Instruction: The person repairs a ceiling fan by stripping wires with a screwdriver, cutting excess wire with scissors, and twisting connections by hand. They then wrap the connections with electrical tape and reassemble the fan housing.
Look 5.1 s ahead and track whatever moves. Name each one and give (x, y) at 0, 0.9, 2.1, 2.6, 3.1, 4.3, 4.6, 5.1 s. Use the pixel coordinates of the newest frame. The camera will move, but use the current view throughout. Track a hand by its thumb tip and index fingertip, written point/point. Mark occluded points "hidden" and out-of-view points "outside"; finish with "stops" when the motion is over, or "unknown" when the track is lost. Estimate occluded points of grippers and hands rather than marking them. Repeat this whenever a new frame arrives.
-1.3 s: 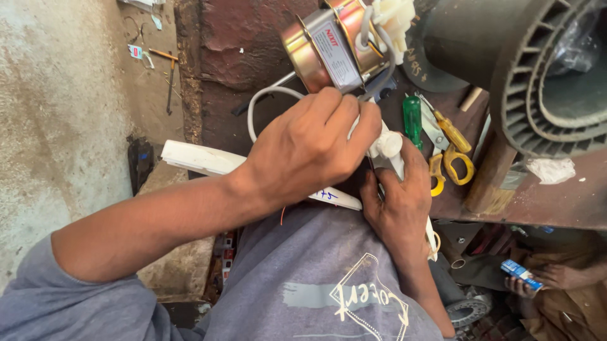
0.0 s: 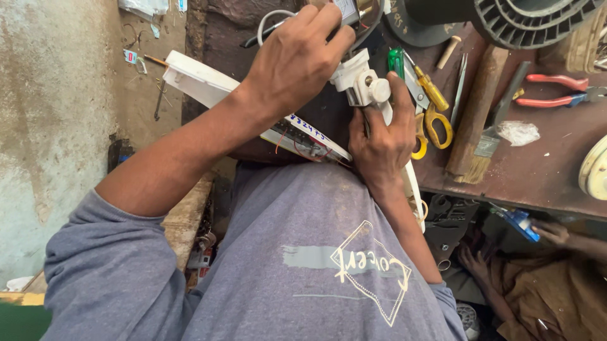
white plastic fan arm with pivot knob: (389, 133) (392, 141) (394, 147) (392, 148) (395, 151) (385, 143) stops
metal fan motor with grey cable: (351, 13) (352, 23) (338, 29) hidden hidden (332, 31) stops
left hand: (331, 45)/(335, 36) (323, 46)/(338, 31) (316, 47)/(320, 39) (326, 50)/(331, 42) (331, 59)/(330, 53) (307, 84)/(328, 37) (299, 88)/(332, 38) (311, 60)/(322, 61)
right hand: (359, 110)/(366, 101) (364, 112)/(369, 116) (359, 113)/(366, 112) (359, 113)/(365, 104) (356, 113)/(363, 103) (383, 168)/(393, 166) (388, 175)/(398, 180) (377, 168)/(391, 168)

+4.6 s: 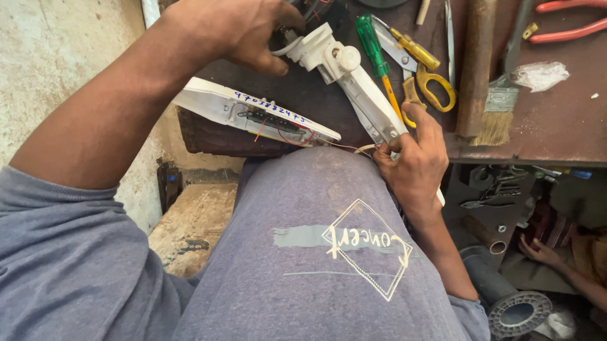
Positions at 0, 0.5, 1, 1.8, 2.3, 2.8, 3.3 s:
white plastic fan arm with pivot knob: (377, 112) (381, 109) (380, 109) (394, 110) (397, 113) stops
metal fan motor with grey cable: (294, 13) (292, 5) (290, 5) outside outside outside outside
left hand: (278, 73)/(300, 20) (274, 38)/(285, 36) (294, 31)/(289, 18) (305, 19)/(307, 21) (322, 28)/(327, 6) (324, 20)/(339, 18) (328, 27)/(335, 25)
right hand: (387, 143)/(397, 145) (374, 138)/(389, 135) (387, 144)/(401, 153) (394, 145)/(407, 137) (400, 151)/(413, 152) (404, 151)/(416, 146) (404, 152)/(418, 152)

